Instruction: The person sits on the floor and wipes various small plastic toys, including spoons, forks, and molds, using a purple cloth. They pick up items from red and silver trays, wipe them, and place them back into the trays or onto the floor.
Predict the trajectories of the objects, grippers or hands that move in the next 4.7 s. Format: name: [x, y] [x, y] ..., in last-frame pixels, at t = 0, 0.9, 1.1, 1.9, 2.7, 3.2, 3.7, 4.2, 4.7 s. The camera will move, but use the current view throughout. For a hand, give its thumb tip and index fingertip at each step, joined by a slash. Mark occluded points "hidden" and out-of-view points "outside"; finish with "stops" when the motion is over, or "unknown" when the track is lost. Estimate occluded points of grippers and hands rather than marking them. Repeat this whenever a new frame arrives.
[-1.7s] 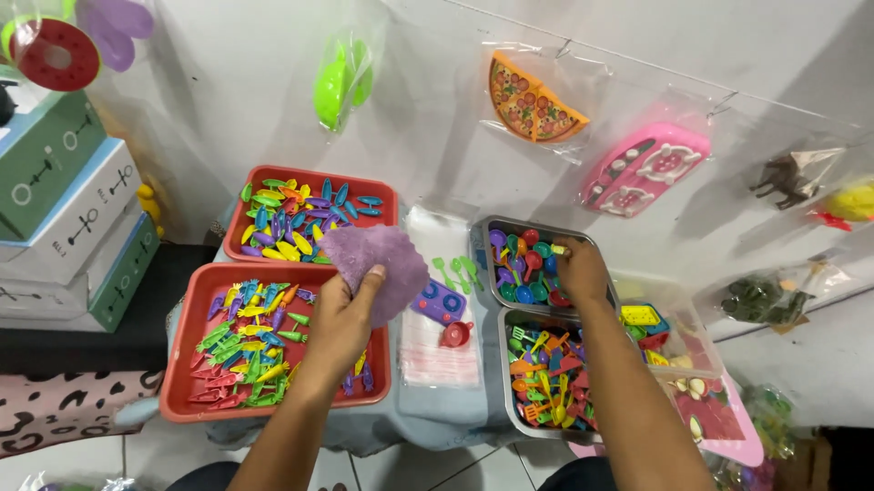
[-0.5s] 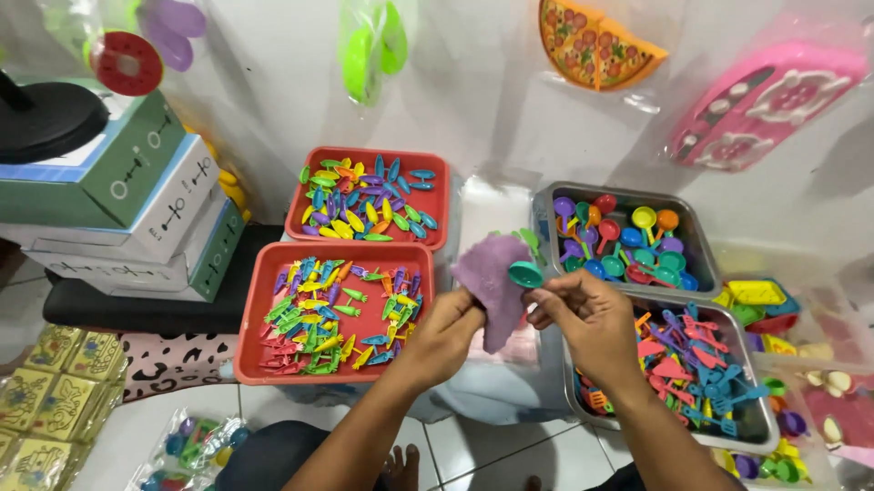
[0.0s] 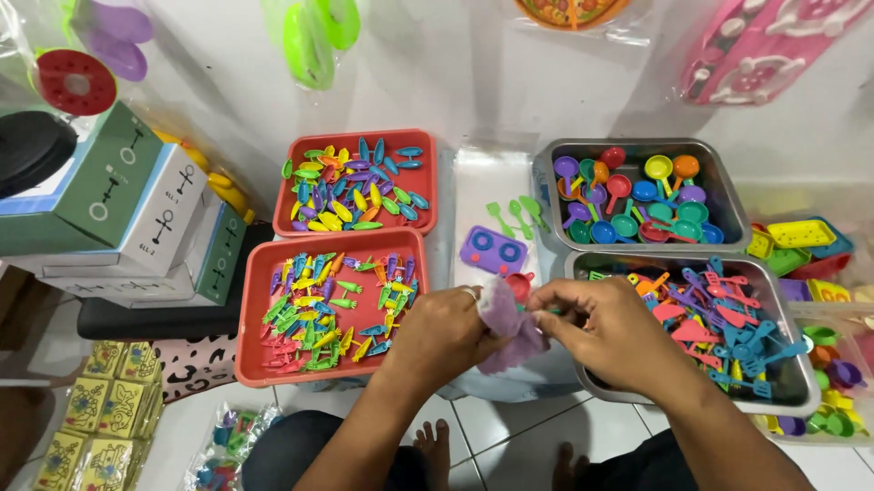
purple cloth: [505, 325] [462, 286] [483, 305] [514, 317] [439, 255] [489, 282] [594, 247] [594, 250] [599, 236]
teal toy pan: [510, 267] [485, 283] [481, 285] [537, 283] [534, 266] [517, 258] [502, 250] stops
left hand: [509, 323]/[475, 322] [467, 290]/[481, 282] [472, 297]/[499, 295] [522, 321]/[505, 341] [430, 274]/[438, 262] [473, 266]/[475, 296] [359, 219]/[357, 206] [346, 159]/[343, 152] [465, 242]/[459, 210]
right hand: [544, 320]/[529, 320] [513, 331]/[499, 303] [502, 341]/[491, 314] [539, 292]/[527, 278] [546, 260]/[541, 250] [507, 297]/[500, 275] [617, 238]/[606, 221] [614, 242]/[602, 228] [595, 245]/[594, 225]

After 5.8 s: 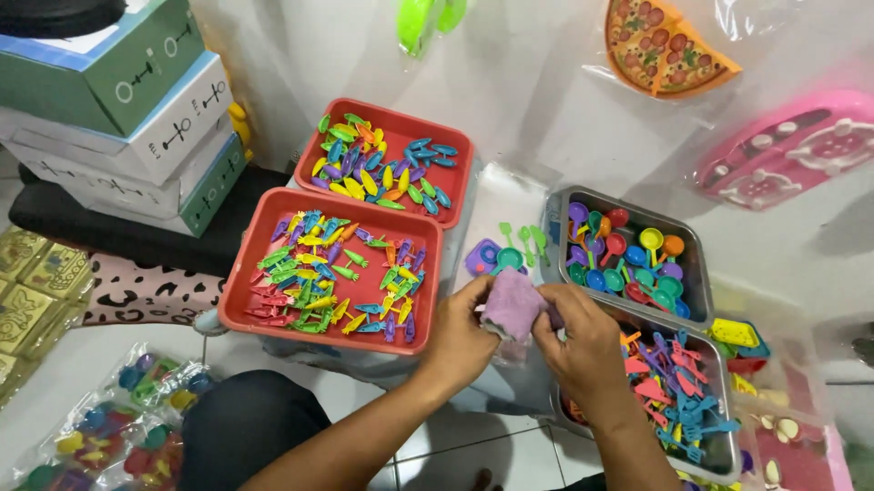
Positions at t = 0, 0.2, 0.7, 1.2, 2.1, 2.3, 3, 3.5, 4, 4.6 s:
purple cloth: [513, 303] [511, 307] [513, 309] [519, 308] [594, 269] [600, 265] [541, 283] [536, 309] [531, 300] [537, 317]
small purple toy piece: hidden hidden hidden hidden [508, 279] [478, 258] [506, 276] [503, 289] [508, 297] [513, 307]
left hand: [511, 323]/[513, 288] [505, 326]/[509, 292] [504, 327]/[512, 286] [505, 327]/[515, 297] [510, 294]/[504, 265] [488, 271]/[477, 248] [510, 293]/[500, 267] [513, 301]/[508, 277] [510, 312]/[515, 289] [514, 325]/[519, 295]
right hand: [538, 318]/[535, 292] [540, 315]/[530, 293] [543, 316]/[533, 295] [541, 305]/[540, 302] [626, 294]/[610, 282] [636, 308]/[615, 277] [543, 337]/[530, 309] [539, 320]/[531, 290] [534, 325]/[535, 288] [535, 331]/[528, 294]

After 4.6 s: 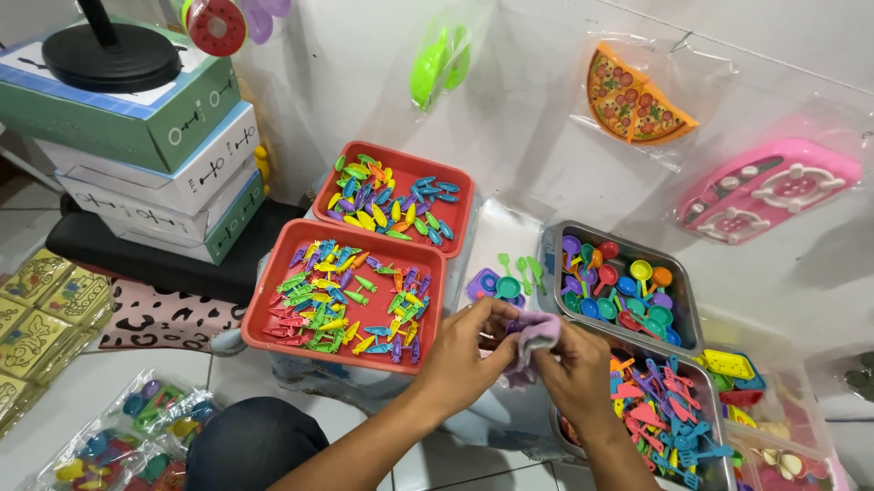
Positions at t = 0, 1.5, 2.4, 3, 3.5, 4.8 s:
purple cloth: [533, 338] [608, 295] [588, 306] [593, 307] [579, 311] [531, 336]
small purple toy piece: [511, 326] [519, 265] [495, 272] stops
small blue toy piece: hidden hidden hidden [384, 320] [542, 303] hidden
left hand: [512, 343]/[516, 315] [507, 263]/[518, 253] [365, 309]/[395, 290] [386, 325]/[378, 315] [544, 314]/[546, 284] [518, 330]/[518, 314]
right hand: [531, 352]/[525, 316] [630, 289]/[630, 290] [613, 302]/[610, 297] [616, 304]/[611, 297] [595, 305]/[587, 307] [540, 332]/[531, 310]

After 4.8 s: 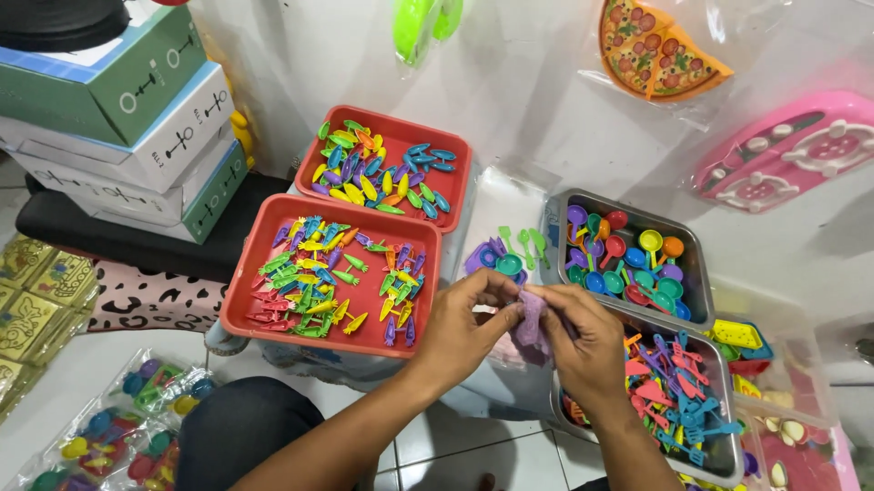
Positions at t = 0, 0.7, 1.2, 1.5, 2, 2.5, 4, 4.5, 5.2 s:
purple cloth: [531, 319] [550, 306] [522, 315] [540, 311] [529, 310] [600, 275] [572, 198] [547, 207] [547, 207]
small blue toy piece: hidden [535, 304] [520, 290] [530, 295] [508, 288] [497, 273] hidden hidden hidden
red toy cup: [507, 311] [507, 311] [507, 311] [507, 311] [507, 311] [507, 311] [507, 311] [508, 278] [497, 270]
left hand: [518, 313]/[517, 296] [524, 324]/[523, 316] [506, 299]/[505, 300] [518, 317]/[525, 306] [513, 316]/[508, 292] [495, 289]/[505, 275] [464, 316]/[467, 311] stops
right hand: [541, 315]/[531, 292] [565, 300]/[556, 288] [527, 313]/[525, 289] [544, 308]/[535, 296] [528, 307]/[526, 292] [649, 263]/[637, 259] [602, 193]/[641, 199] [505, 298]/[500, 266] [509, 307]/[501, 289]

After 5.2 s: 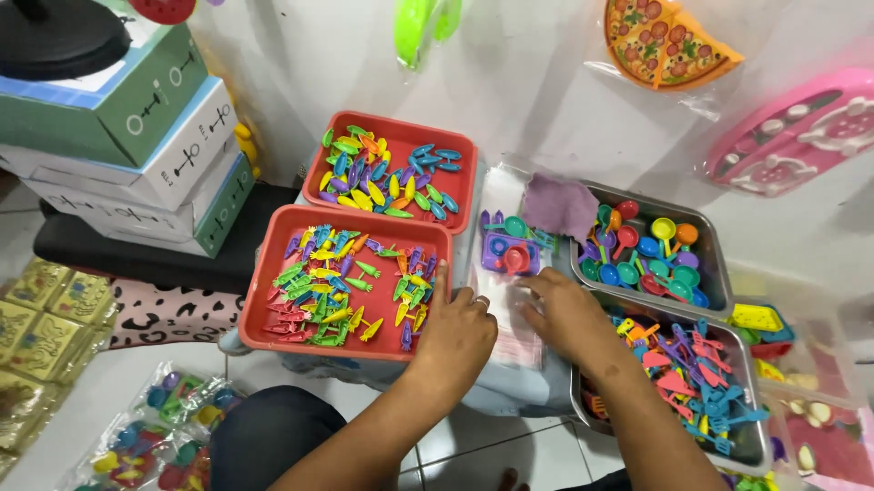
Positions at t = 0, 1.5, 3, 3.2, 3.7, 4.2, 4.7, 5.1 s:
purple toy stove: [509, 255] [509, 255] [509, 255] [509, 255] [509, 255] [509, 255] [512, 264] [564, 249]
clear plastic bag: [508, 321] [511, 314] [509, 321] [506, 337] [501, 317] [502, 314] [491, 326] [491, 325]
left hand: [481, 326]/[482, 323] [505, 297]/[506, 294] [473, 267]/[472, 231] [467, 253]/[464, 239] [498, 301]/[506, 285] [497, 294]/[504, 280] [474, 271]/[480, 265] [464, 259]/[472, 257]
right hand: [525, 311]/[516, 292] [514, 297]/[510, 293] [510, 305]/[529, 254] [503, 312]/[528, 250] [508, 300]/[528, 270] [549, 277]/[554, 257] [529, 296]/[532, 247] [575, 293]/[617, 218]

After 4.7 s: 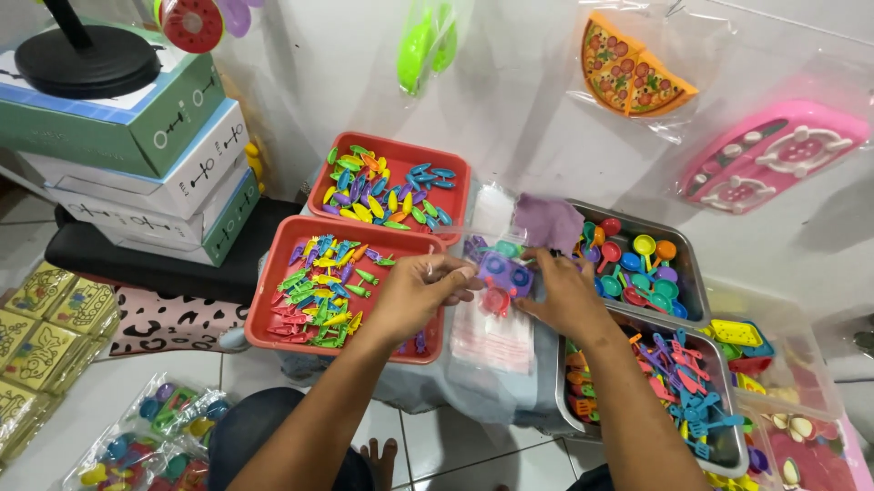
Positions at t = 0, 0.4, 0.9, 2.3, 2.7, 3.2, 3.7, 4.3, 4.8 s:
purple toy stove: [505, 274] [552, 257] [523, 283] [568, 277] [545, 296] [547, 309] [553, 321] [558, 322] [548, 327]
clear plastic bag: [485, 327] [484, 327] [495, 350] [518, 372] [497, 376] [492, 380] [511, 382] [516, 380] [509, 384]
left hand: [469, 275]/[475, 270] [460, 264]/[468, 264] [496, 287]/[495, 285] [516, 355]/[524, 330] [513, 346]/[518, 326] [518, 352]/[526, 334] [518, 348]/[531, 339] [523, 340]/[535, 331] [530, 349]/[539, 339]
right hand: [522, 305]/[524, 259] [562, 297]/[599, 228] [545, 316]/[590, 244] [588, 288]/[599, 260] [563, 298]/[576, 254] [564, 295]/[559, 261] [572, 310]/[565, 277] [567, 305]/[561, 275] [556, 309]/[554, 292]

